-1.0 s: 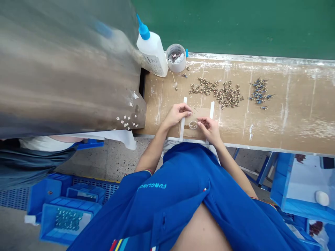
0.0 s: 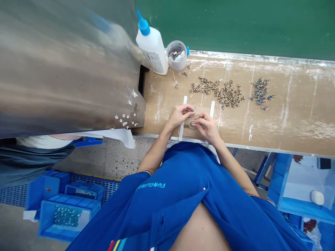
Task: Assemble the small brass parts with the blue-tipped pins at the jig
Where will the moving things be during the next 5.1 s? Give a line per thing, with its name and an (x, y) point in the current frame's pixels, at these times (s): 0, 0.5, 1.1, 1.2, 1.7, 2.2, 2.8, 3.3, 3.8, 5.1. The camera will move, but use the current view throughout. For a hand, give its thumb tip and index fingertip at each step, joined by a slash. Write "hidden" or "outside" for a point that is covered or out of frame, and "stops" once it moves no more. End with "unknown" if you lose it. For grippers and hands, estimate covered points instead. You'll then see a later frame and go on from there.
small brass part: hidden hidden hidden hidden hidden hidden hidden hidden (219, 108) (199, 110)
thin glue applicator stick: (193, 122) (203, 110) (202, 109) (201, 109) (199, 110) (199, 110) (194, 124) hidden hidden hidden
right hand: (193, 123)/(191, 125) (208, 107)/(206, 109) (207, 106)/(205, 107) (206, 106)/(205, 107) (203, 109)/(201, 109) (202, 109)/(200, 111) (197, 125)/(194, 124) (225, 109)/(219, 107) (220, 111)/(216, 111) (198, 110)/(198, 111)

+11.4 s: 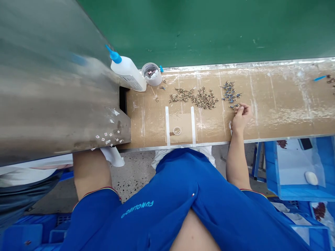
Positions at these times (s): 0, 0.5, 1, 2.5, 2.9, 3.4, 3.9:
right hand: (243, 104)/(238, 106) (241, 106)/(238, 106) (240, 104)/(236, 106) (179, 130)/(179, 132) (179, 128)/(177, 131) stops

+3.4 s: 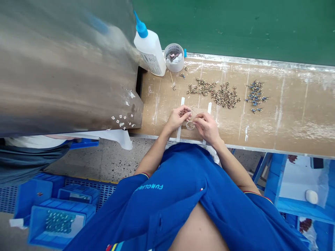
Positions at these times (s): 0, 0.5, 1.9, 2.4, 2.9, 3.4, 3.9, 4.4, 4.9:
thin glue applicator stick: (192, 121) (192, 121) (199, 111) (197, 111) (196, 112) (195, 124) hidden hidden hidden
right hand: (193, 122)/(190, 124) (193, 122)/(190, 124) (203, 107)/(202, 110) (201, 109)/(200, 110) (200, 109)/(199, 110) (196, 124)/(195, 126) (217, 107)/(215, 105) (211, 104)/(210, 105) (213, 107)/(212, 111)

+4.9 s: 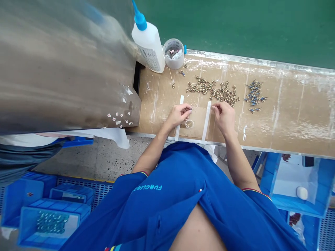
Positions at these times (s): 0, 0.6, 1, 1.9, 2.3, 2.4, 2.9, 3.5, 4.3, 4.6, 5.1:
small brass part: (212, 106) (198, 108) (196, 110) (194, 109) stops
right hand: (212, 106)/(211, 110) (198, 111)/(195, 109) (196, 109)/(197, 110) (192, 110)/(194, 112) (190, 112)/(193, 114) (190, 112)/(192, 115) (191, 112)/(193, 114) (191, 112)/(194, 114) (191, 112)/(194, 114) (192, 110)/(195, 112) (191, 113)/(195, 114)

